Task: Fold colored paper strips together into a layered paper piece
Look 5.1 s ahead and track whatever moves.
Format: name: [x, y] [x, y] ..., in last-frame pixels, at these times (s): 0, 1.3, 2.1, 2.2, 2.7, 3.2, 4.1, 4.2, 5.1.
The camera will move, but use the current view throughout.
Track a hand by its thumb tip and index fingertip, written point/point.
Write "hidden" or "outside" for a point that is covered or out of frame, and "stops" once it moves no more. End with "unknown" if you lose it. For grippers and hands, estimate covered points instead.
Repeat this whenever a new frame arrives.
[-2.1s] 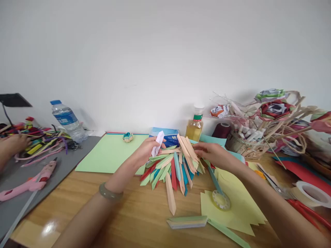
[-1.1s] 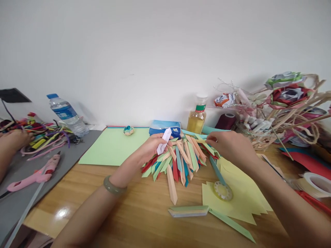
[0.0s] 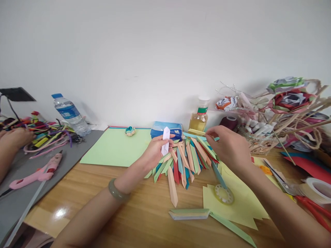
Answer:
white folded paper strip: [165, 141] hidden hidden hidden hidden [175, 148] hidden hidden [180, 144]
yellow folded paper strip: [198, 133] hidden [179, 148] [178, 149] [178, 150] [179, 148] [179, 150] [179, 150] [183, 146]
peach folded paper strip: [201, 152] [174, 152] [175, 150] [174, 146] [173, 141] [176, 149] [175, 144] [175, 144] [181, 145]
left hand: [171, 140]/[175, 136] [177, 145]/[182, 145] [182, 146]/[184, 142] [182, 147]/[185, 142] [176, 142]/[185, 139] [176, 139]/[186, 139] [178, 139]/[191, 137] [181, 142]/[191, 139] [186, 148]/[187, 154]
right hand: [210, 135]/[208, 135] [182, 152]/[184, 161] [184, 150]/[181, 149] [181, 152]/[178, 155] [181, 153]/[174, 154] [183, 151]/[176, 145] [182, 153]/[176, 146] [182, 153]/[176, 146] [185, 144]/[185, 149]

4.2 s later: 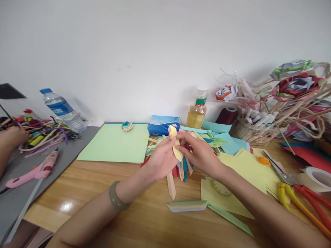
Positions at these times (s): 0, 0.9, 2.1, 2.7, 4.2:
white folded paper strip: hidden [177, 137] [185, 144] [180, 147] hidden
yellow folded paper strip: [176, 143] [180, 139] [185, 143] [189, 136] hidden
peach folded paper strip: [172, 138] [178, 139] hidden hidden [185, 150]
light green folded paper strip: [230, 218] [230, 218] [230, 218] [230, 218] [237, 208]
left hand: [178, 135]/[188, 132] [183, 142]/[184, 148] [184, 146]/[182, 146] [183, 143]/[178, 144] [192, 149]/[195, 160]
right hand: [179, 146]/[174, 140] [183, 137]/[182, 142] [191, 142]/[193, 143] [187, 139]/[187, 141] [260, 211]/[239, 212]

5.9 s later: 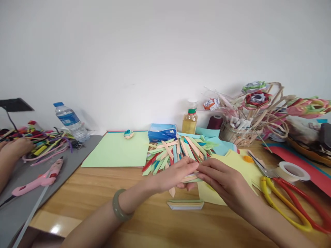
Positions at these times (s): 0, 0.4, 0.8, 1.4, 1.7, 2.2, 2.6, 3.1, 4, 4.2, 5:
white folded paper strip: hidden hidden hidden outside outside outside outside [220, 241] [221, 247] outside outside
light green folded paper strip: [191, 176] [207, 201] [219, 229] outside outside outside outside [222, 247] outside outside outside
left hand: [200, 164]/[199, 174] [214, 200]/[221, 211] [228, 229]/[229, 222] outside outside outside outside [216, 245]/[225, 239] outside/[226, 247] outside [209, 229]/[218, 245]
right hand: [202, 175]/[189, 170] [222, 210]/[208, 198] outside/[226, 233] outside outside outside outside outside/[226, 243] outside/[223, 244] outside outside

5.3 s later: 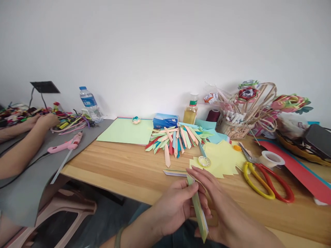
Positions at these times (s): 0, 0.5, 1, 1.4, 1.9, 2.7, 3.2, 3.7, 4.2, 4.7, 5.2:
white folded paper strip: [203, 216] [197, 201] [190, 190] [188, 185] [188, 183] [189, 186] [190, 184] [190, 185] [192, 187] [190, 186] [186, 185]
yellow folded paper strip: hidden [194, 201] [188, 192] [188, 192] [188, 190] [190, 195] [190, 194] [190, 193] [191, 192] [185, 184] [186, 193]
light green folded paper strip: [198, 208] [192, 200] [186, 193] [187, 194] [187, 193] [190, 199] [190, 197] [189, 196] [191, 195] hidden hidden
left hand: [199, 181]/[201, 192] [196, 181]/[202, 195] [189, 173]/[199, 179] [189, 173]/[197, 178] [189, 175]/[195, 179] [190, 183]/[201, 180] [189, 182]/[200, 176] [192, 181]/[201, 176] [191, 182]/[201, 175] [193, 183]/[201, 174] [183, 175]/[194, 178]
right hand: [199, 223]/[193, 174] [190, 231]/[192, 174] [203, 198]/[203, 198] [195, 196]/[195, 201] [196, 200]/[196, 204] [196, 205]/[194, 207] [199, 205]/[195, 204] [201, 207]/[195, 203] [200, 206]/[197, 206] [200, 207]/[195, 201] [198, 207]/[190, 198]

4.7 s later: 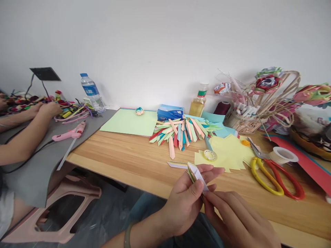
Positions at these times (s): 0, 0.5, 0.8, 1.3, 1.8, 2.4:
white folded paper strip: [199, 179] [194, 178] [196, 179] [189, 174] [187, 172] [179, 188]
yellow folded paper strip: [194, 178] [194, 186] [194, 183] [189, 178] hidden hidden
light green folded paper strip: hidden hidden hidden hidden [187, 175] [179, 190]
left hand: [204, 177]/[212, 168] [192, 168]/[205, 172] [188, 162]/[198, 166] [184, 160]/[190, 167] [182, 162]/[189, 168] [172, 185]/[175, 188]
right hand: [209, 201]/[203, 195] [207, 201]/[198, 192] [210, 186]/[205, 186] [203, 187]/[197, 180] [205, 186]/[190, 173] [194, 192]/[185, 190]

